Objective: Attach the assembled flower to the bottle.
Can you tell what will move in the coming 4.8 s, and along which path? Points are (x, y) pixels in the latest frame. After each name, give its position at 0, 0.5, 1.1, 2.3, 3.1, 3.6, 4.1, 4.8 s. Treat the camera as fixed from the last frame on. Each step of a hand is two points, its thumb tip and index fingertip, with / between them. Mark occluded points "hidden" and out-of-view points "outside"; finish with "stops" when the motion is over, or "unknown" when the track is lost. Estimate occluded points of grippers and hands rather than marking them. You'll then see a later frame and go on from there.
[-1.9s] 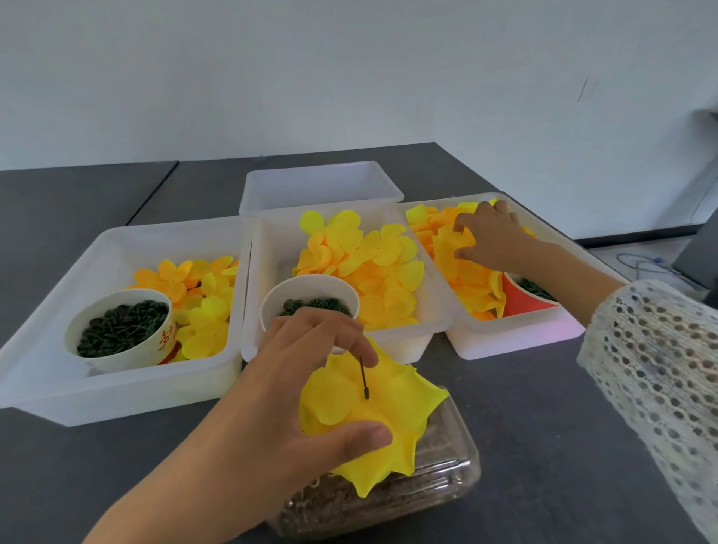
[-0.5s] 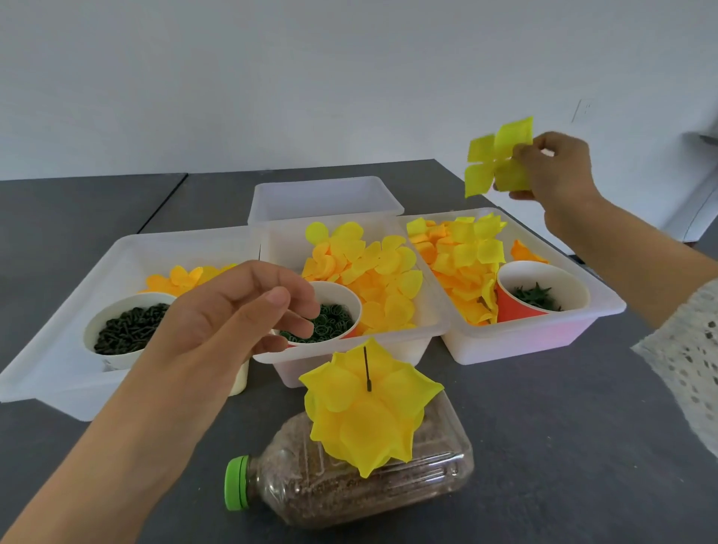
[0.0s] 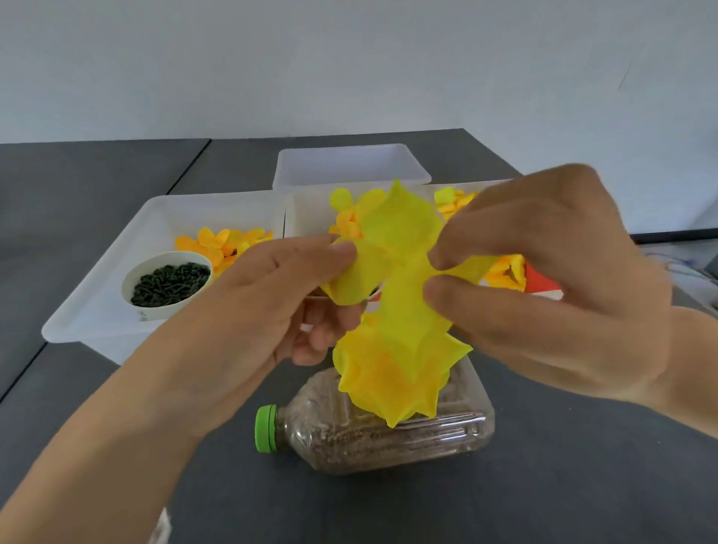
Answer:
yellow four-petal fabric layer: (402, 260) (408, 276) (412, 309) (403, 314) (401, 309) (399, 342) (394, 345) (396, 349)
left hand: (354, 247)/(357, 302) (362, 258)/(352, 310) (365, 293)/(357, 354) (349, 312)/(338, 355) (346, 304)/(347, 351) (355, 327)/(336, 376) (354, 340)/(335, 380) (355, 339)/(331, 367)
right hand: (441, 246)/(433, 265) (470, 196)/(465, 304) (433, 268)/(472, 330) (445, 273)/(437, 316) (439, 265)/(420, 295) (428, 301)/(453, 336) (420, 313)/(447, 348) (430, 313)/(441, 345)

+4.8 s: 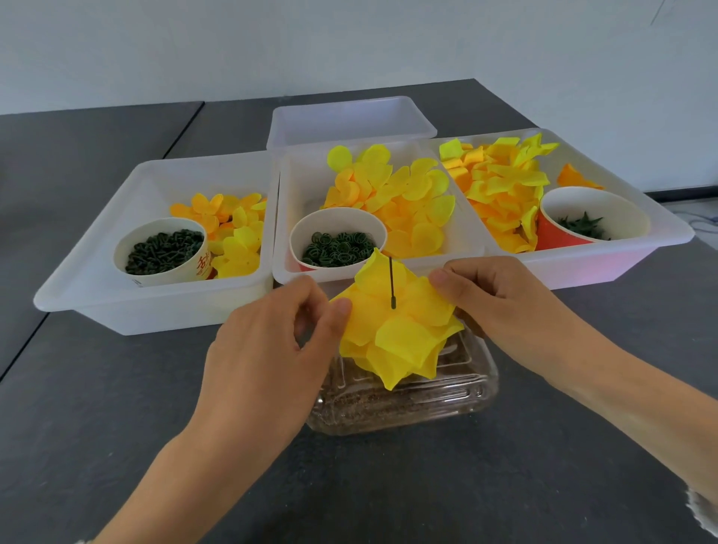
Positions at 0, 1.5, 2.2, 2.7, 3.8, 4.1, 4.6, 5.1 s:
green star-shaped calyx: hidden hidden hidden hidden (391, 268) (390, 273) (381, 303) (384, 314)
left hand: (348, 299)/(324, 330) (423, 361)/(429, 281) (407, 307)/(416, 252) (335, 277)/(344, 266) (334, 275)/(355, 271) (322, 286)/(351, 281) (297, 340)/(308, 314) (342, 401)/(326, 327)
right hand: (431, 270)/(443, 306) (438, 261)/(455, 304) (581, 222)/(573, 221) (578, 224)/(573, 229) (372, 248)/(370, 246) (365, 250)/(365, 248) (367, 304)/(370, 291) (367, 314)/(381, 314)

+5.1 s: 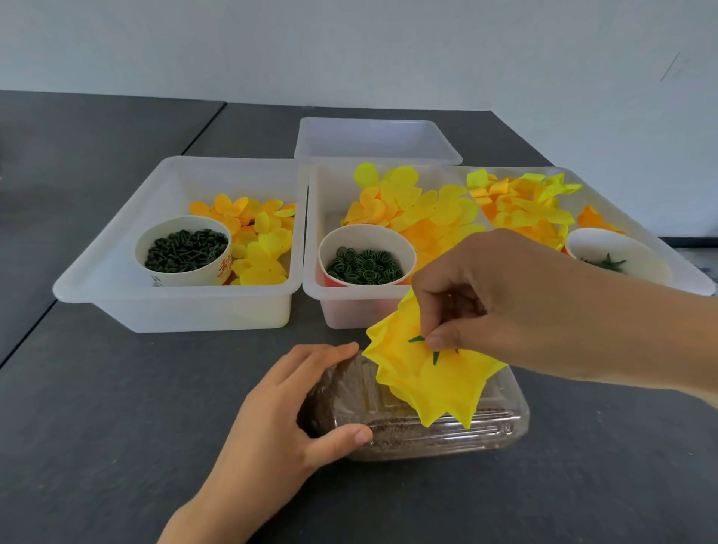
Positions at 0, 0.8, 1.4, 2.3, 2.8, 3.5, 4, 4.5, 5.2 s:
yellow fabric flower: (429, 368) (429, 367) (421, 365) (500, 264) (475, 253) (459, 288) (448, 318) (443, 348) (586, 86)
green star-shaped calyx: (434, 343) (431, 340) (428, 346) (526, 234) (485, 220) (466, 260) (454, 291) (446, 326) hidden
wooden-handled needle: hidden hidden (448, 312) (455, 359) (446, 336) (442, 356) (436, 387) (424, 398) (429, 366)
left hand: (374, 427)/(357, 347) (371, 429)/(354, 348) (370, 428)/(354, 346) (407, 449)/(369, 287) (447, 336)/(448, 330) (447, 357)/(438, 347) (446, 367)/(461, 333) (432, 374)/(426, 317) (433, 380)/(413, 369)
right hand: (414, 341)/(433, 344) (415, 342)/(442, 347) (412, 345)/(428, 352) (514, 196)/(537, 233) (464, 195)/(490, 216) (444, 241)/(467, 252) (435, 270)/(460, 284) (425, 305)/(454, 319) outside

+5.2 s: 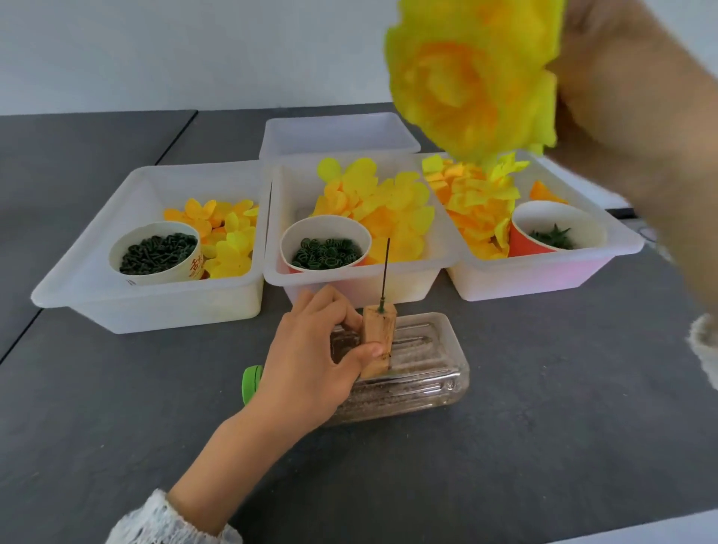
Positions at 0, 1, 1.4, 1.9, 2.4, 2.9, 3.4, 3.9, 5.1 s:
yellow fabric flower: (473, 73) (487, 362) stops
wooden-handled needle: (378, 334) (377, 330) (368, 334) (364, 340) (369, 341) (369, 346) (376, 343) (380, 310) (388, 337)
sand-filled plastic bottle with green cap: (370, 376) (371, 376) (372, 372) (370, 373) (364, 374) (368, 378) (362, 380) (360, 356) (338, 368)
left hand: (383, 347)/(363, 338) (386, 426)/(373, 308) (382, 417)/(362, 311) (379, 413)/(357, 309) (365, 426)/(343, 309) (373, 422)/(363, 311) (337, 439)/(254, 394) (347, 354)/(307, 324) (332, 377)/(328, 321)
right hand: outside (361, 343)/(357, 309) (364, 336)/(381, 322) (359, 337)/(376, 325) (366, 342)/(375, 327) (355, 337)/(360, 331) (356, 349)/(378, 339) (366, 299)/(367, 301) (390, 335)/(403, 346)

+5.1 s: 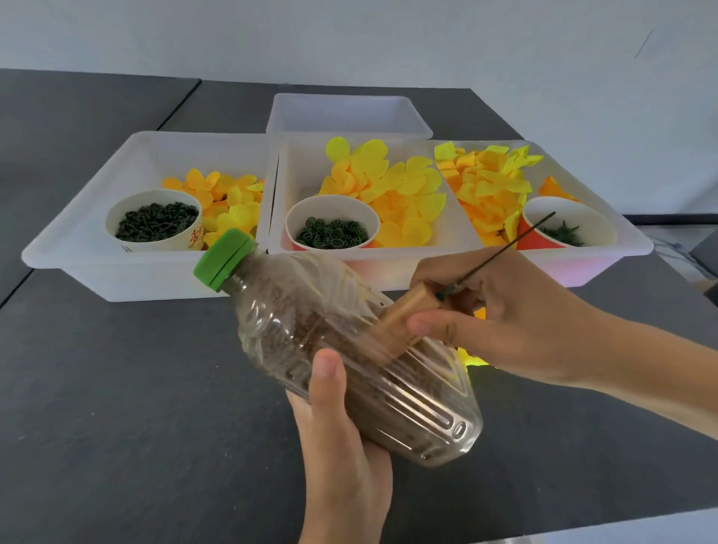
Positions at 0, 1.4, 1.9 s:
wooden-handled needle: (404, 319) (376, 310) (377, 321)
left hand: (346, 355)/(334, 301) (353, 396)/(361, 372) (396, 411)/(385, 386)
right hand: (404, 317)/(415, 330) (418, 393)/(394, 301) (442, 356)/(438, 259)

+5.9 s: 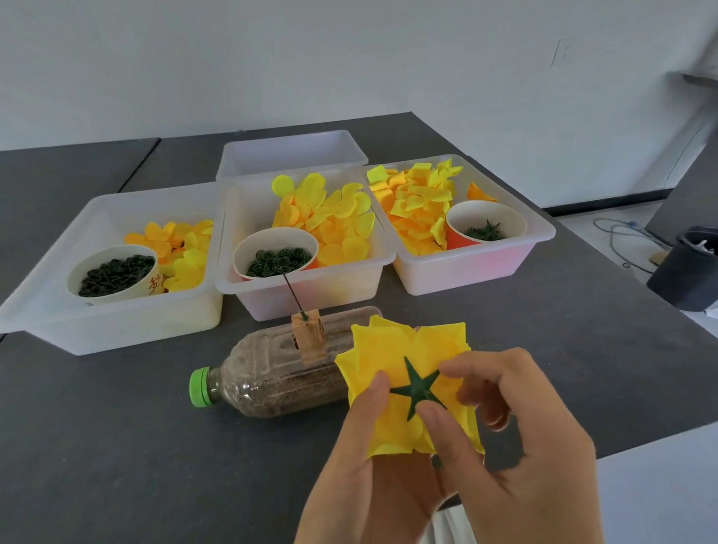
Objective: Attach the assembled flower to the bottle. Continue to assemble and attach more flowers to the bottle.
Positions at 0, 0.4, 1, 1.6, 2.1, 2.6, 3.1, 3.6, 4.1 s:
yellow fabric flower: (409, 384) (359, 207) (318, 61) (287, 163) stops
small dark green plastic piece: hidden hidden hidden hidden hidden hidden (149, 169) (266, 244) (273, 256)

